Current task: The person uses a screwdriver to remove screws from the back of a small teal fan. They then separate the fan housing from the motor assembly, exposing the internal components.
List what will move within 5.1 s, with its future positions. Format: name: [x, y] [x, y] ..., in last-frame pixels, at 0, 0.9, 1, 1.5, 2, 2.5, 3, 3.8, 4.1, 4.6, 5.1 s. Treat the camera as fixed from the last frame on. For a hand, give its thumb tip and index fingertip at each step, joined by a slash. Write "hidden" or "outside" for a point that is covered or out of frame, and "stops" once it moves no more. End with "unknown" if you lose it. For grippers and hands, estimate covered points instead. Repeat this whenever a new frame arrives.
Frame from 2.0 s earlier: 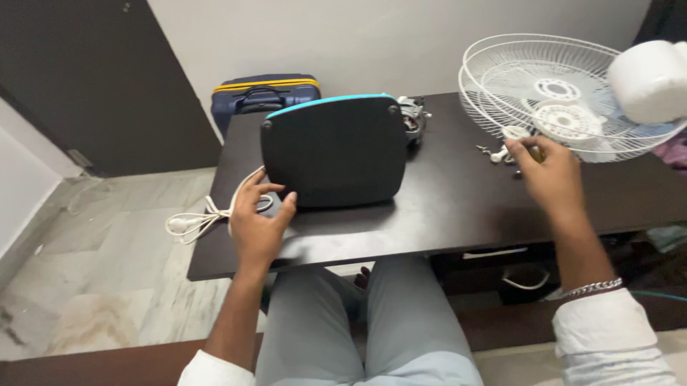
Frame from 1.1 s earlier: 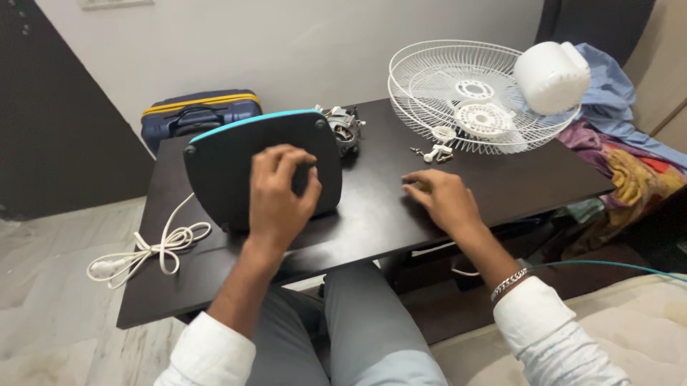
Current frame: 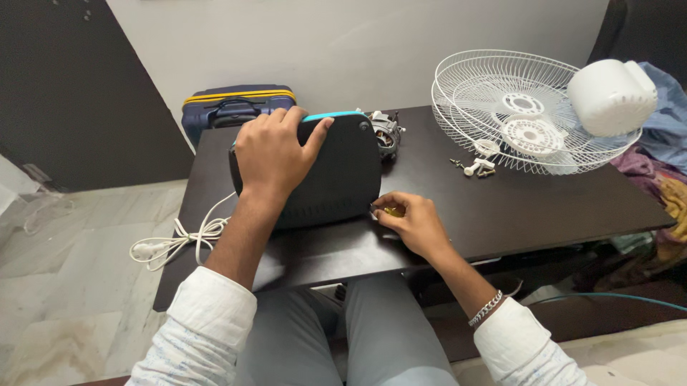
yellow-handled screwdriver: [394, 211] [392, 201] [391, 201] [391, 201] [391, 209] [388, 211] [395, 202] [389, 207] [397, 208] [419, 213] [395, 247]
left hand: [329, 121]/[300, 120] [331, 123]/[303, 121] [331, 123]/[304, 121] [331, 122]/[303, 121] [331, 122]/[303, 121] [329, 122]/[302, 122] [329, 123]/[300, 120] [323, 130]/[308, 106] [375, 220]/[373, 192] [373, 216]/[366, 206] [373, 213]/[365, 204]
right hand: [378, 212]/[377, 205] [374, 207]/[372, 194] [374, 207]/[372, 193] [373, 206]/[374, 191] [372, 211]/[376, 200] [369, 210]/[377, 200] [373, 206]/[377, 191] [370, 217]/[371, 185] [379, 216]/[379, 184] [420, 200]/[411, 202] [381, 236]/[386, 232]

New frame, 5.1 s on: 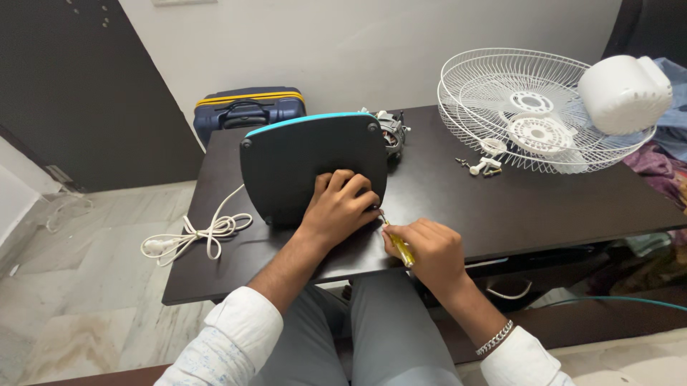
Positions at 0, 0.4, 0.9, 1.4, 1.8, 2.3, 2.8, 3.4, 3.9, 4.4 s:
yellow-handled screwdriver: [399, 246] [392, 248] [387, 249] [386, 247] [387, 245] [389, 242] [387, 237] [383, 230] stops
right hand: [385, 235]/[390, 230] [382, 242]/[378, 233] [380, 252]/[367, 236] [379, 249]/[366, 236] [382, 246]/[366, 233] [383, 246]/[370, 230] [381, 246]/[376, 230] [385, 256]/[379, 244] [391, 256]/[383, 248] [387, 264]/[378, 255]

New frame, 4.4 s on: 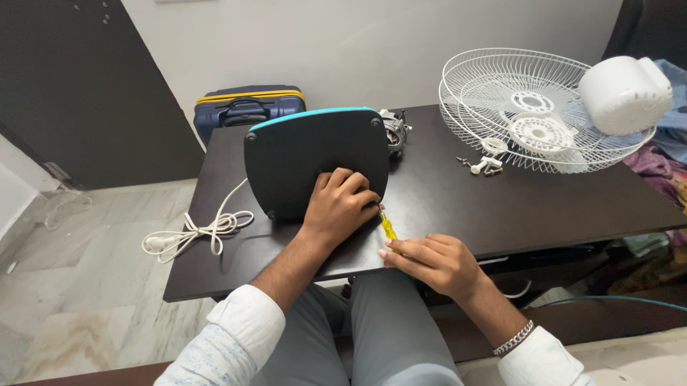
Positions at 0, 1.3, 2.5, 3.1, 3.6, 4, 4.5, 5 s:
left hand: [378, 208]/[373, 200] [377, 207]/[375, 201] [338, 109]/[303, 106] [339, 118]/[302, 130] stops
right hand: [392, 261]/[383, 252] [388, 251]/[380, 245] [402, 249]/[387, 241] [395, 244]/[385, 236] [391, 232]/[379, 228] [392, 241]/[377, 238] [383, 245]/[374, 237] [392, 238]/[379, 235]

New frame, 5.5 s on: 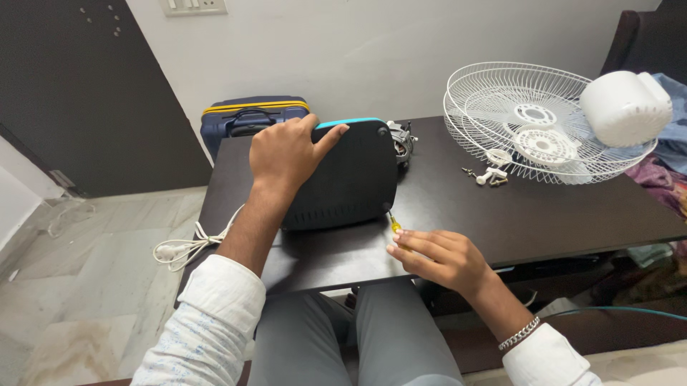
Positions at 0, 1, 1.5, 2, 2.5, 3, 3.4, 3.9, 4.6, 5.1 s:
teal fan body with black base: [331, 174] [329, 172] [328, 172] [328, 172] [333, 171] [340, 178] [343, 182] stops
yellow-handled screwdriver: [397, 228] [419, 233] [416, 236] [415, 234] [416, 233] [426, 222] [425, 225] [417, 216] [414, 207] [427, 209]
left hand: [344, 129]/[306, 142] [356, 152]/[345, 128] [384, 211]/[386, 203] [384, 211]/[385, 204] [356, 150]/[331, 107] [340, 142]/[307, 140] [344, 144]/[307, 147] stops
right hand: [400, 250]/[391, 244] [408, 234]/[410, 221] [405, 233]/[410, 225] [404, 232]/[408, 224] [405, 234]/[408, 224] [415, 224]/[415, 209] [420, 227]/[415, 210] [420, 225]/[429, 224] [428, 225]/[426, 211] [429, 214]/[427, 209]

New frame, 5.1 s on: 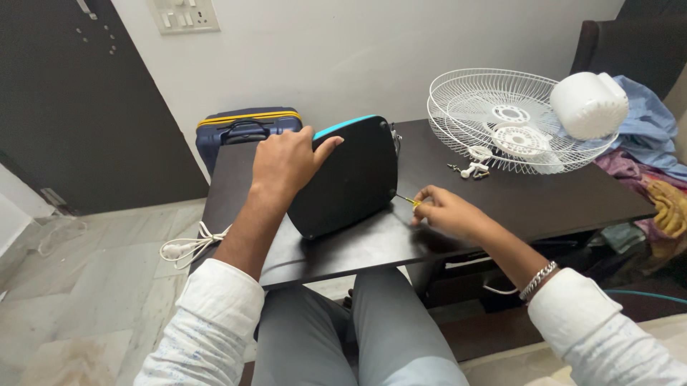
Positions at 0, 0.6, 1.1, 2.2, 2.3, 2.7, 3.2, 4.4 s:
yellow-handled screwdriver: [415, 203] [408, 201] [404, 202] [399, 199] [398, 199] [397, 197] [395, 194] [406, 200]
right hand: [418, 207]/[416, 203] [411, 201]/[411, 206] [407, 211]/[417, 212] [400, 204]/[413, 208] [403, 205]/[414, 211] [401, 200]/[404, 205] [407, 201]/[410, 204] [405, 204]/[406, 198]

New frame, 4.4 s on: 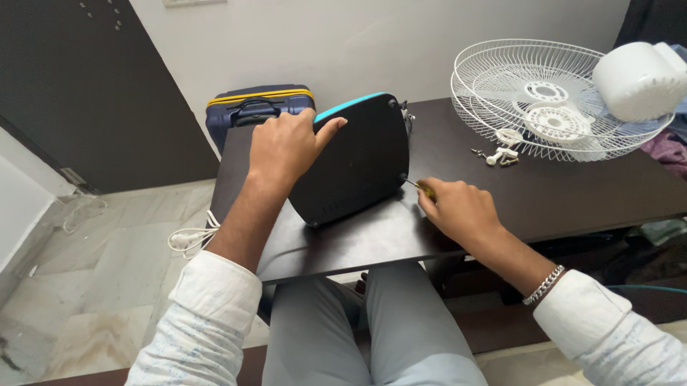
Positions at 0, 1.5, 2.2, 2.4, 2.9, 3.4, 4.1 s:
teal fan body with black base: [348, 162] [351, 161] [340, 165] [338, 165] [337, 163] [321, 167] [333, 178]
yellow-handled screwdriver: [425, 190] [416, 186] [408, 197] [406, 195] [412, 201] [456, 165] [391, 125]
left hand: [343, 124]/[305, 134] [342, 125]/[307, 134] [335, 127]/[301, 129] [331, 128]/[300, 129] [330, 128]/[296, 129] [314, 147]/[295, 123] [319, 159]/[309, 131]
right hand: [424, 195]/[425, 188] [427, 193]/[421, 183] [411, 204]/[418, 207] [407, 197]/[408, 206] [410, 193]/[400, 199] [445, 171]/[442, 178] [389, 125]/[384, 135]

